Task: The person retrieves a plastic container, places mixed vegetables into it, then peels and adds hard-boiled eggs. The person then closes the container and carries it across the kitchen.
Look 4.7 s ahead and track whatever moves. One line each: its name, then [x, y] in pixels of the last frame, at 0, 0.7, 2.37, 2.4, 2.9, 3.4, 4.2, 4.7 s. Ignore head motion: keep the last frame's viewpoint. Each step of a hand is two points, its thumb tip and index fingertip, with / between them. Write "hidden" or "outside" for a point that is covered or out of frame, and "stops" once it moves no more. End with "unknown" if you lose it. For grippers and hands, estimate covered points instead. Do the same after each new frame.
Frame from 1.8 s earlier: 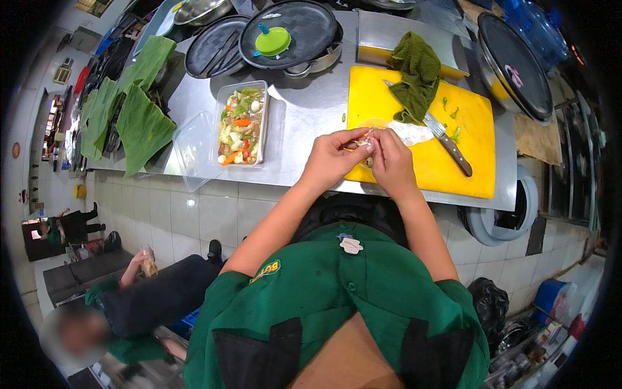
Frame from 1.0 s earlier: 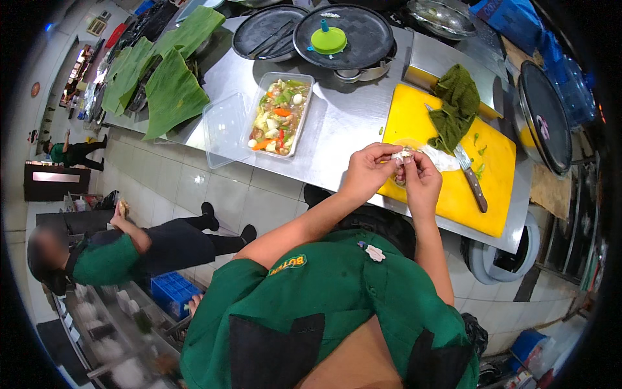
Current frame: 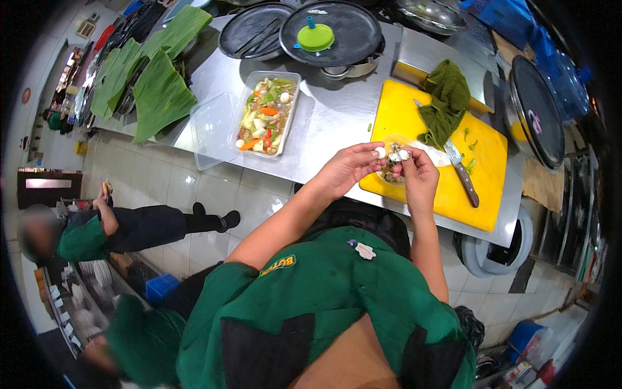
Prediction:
small boiled quail egg: [380, 153] [248, 90] hidden hidden hidden hidden hidden hidden
small boiled quail egg: hidden hidden [376, 157] [378, 156] [383, 159] [384, 157] [388, 152] [391, 158]
left hand: [374, 152]/[382, 146] [257, 87]/[250, 76] [370, 165]/[374, 150] [372, 166]/[376, 150] [377, 165]/[382, 151] [378, 162]/[380, 151] [380, 155]/[380, 145] [383, 160]/[387, 149]
right hand: [405, 156]/[401, 149] [408, 164]/[408, 153] [385, 158]/[385, 151] [386, 159]/[387, 152] [390, 160]/[391, 157] [393, 166]/[397, 160] [396, 155]/[392, 150] [398, 157]/[398, 153]

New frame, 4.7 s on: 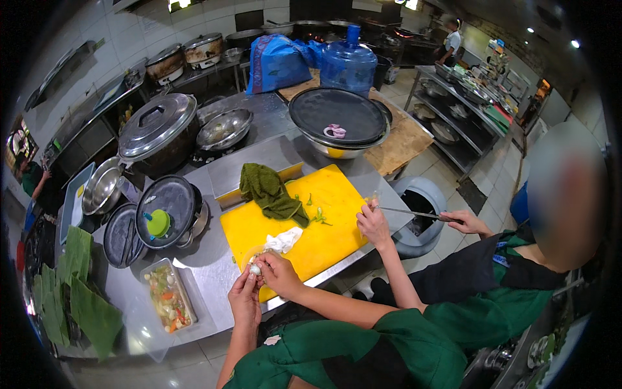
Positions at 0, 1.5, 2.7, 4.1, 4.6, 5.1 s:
small boiled quail egg: [255, 269] [260, 276] [251, 275] [176, 291] stops
left hand: [250, 276]/[249, 266] [260, 279]/[249, 265] [239, 273]/[252, 269] [183, 378]/[189, 378] [221, 382]/[227, 385] [221, 387]/[225, 388]
right hand: [257, 265]/[257, 262] [257, 271]/[256, 271] [260, 259]/[258, 257] [206, 271]/[204, 269] [126, 249]/[130, 229] [146, 260]/[144, 249]

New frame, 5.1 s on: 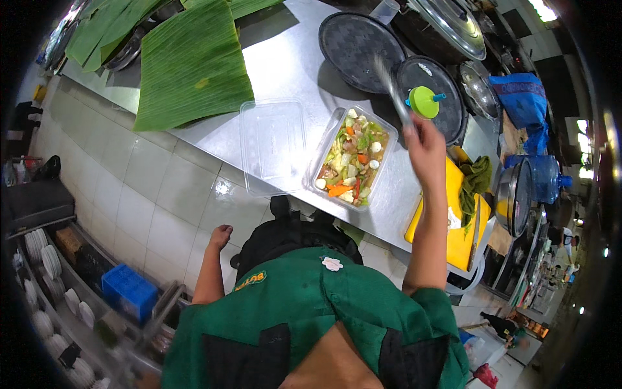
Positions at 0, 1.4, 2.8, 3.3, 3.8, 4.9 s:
clear plastic container of mixed vegetables: [353, 158] [353, 158] [344, 160] [332, 161] [270, 197] [67, 168]
clear plastic lid: [273, 147] [272, 146] [343, 158] [332, 161] [266, 197] [53, 167]
small boiled quail egg: [352, 113] [352, 113] [351, 115] hidden hidden [63, 138]
small boiled quail egg: [374, 164] [374, 164] [365, 163] hidden hidden [76, 166]
metal tongs: [394, 92] [414, 167] [418, 165] [418, 165] [418, 165] hidden
left hand: [231, 228]/[230, 230] [228, 172]/[233, 182] [319, 191]/[319, 194] [294, 179]/[285, 184] [245, 218]/[250, 203] [64, 199]/[68, 193]
right hand: [405, 124]/[409, 111] [422, 194]/[426, 186] [385, 134]/[385, 127] [368, 127]/[365, 134] [313, 160]/[318, 171] [60, 128]/[71, 139]

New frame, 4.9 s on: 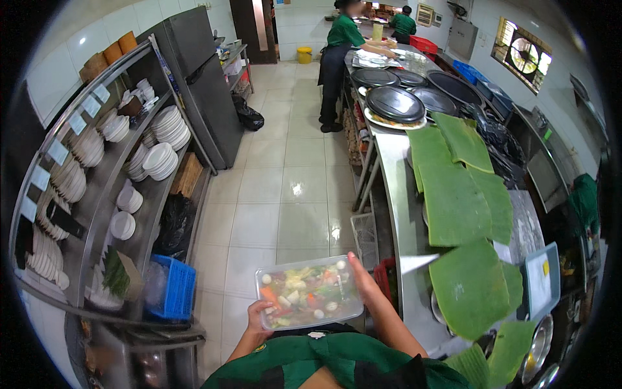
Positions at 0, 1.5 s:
clear plastic container of mixed vegetables: [308, 294] [286, 67]
clear plastic lid: [308, 291] [286, 67]
left hand: [269, 303]/[275, 298] [269, 67]/[275, 71]
right hand: [352, 254]/[337, 266] [300, 63]/[298, 68]

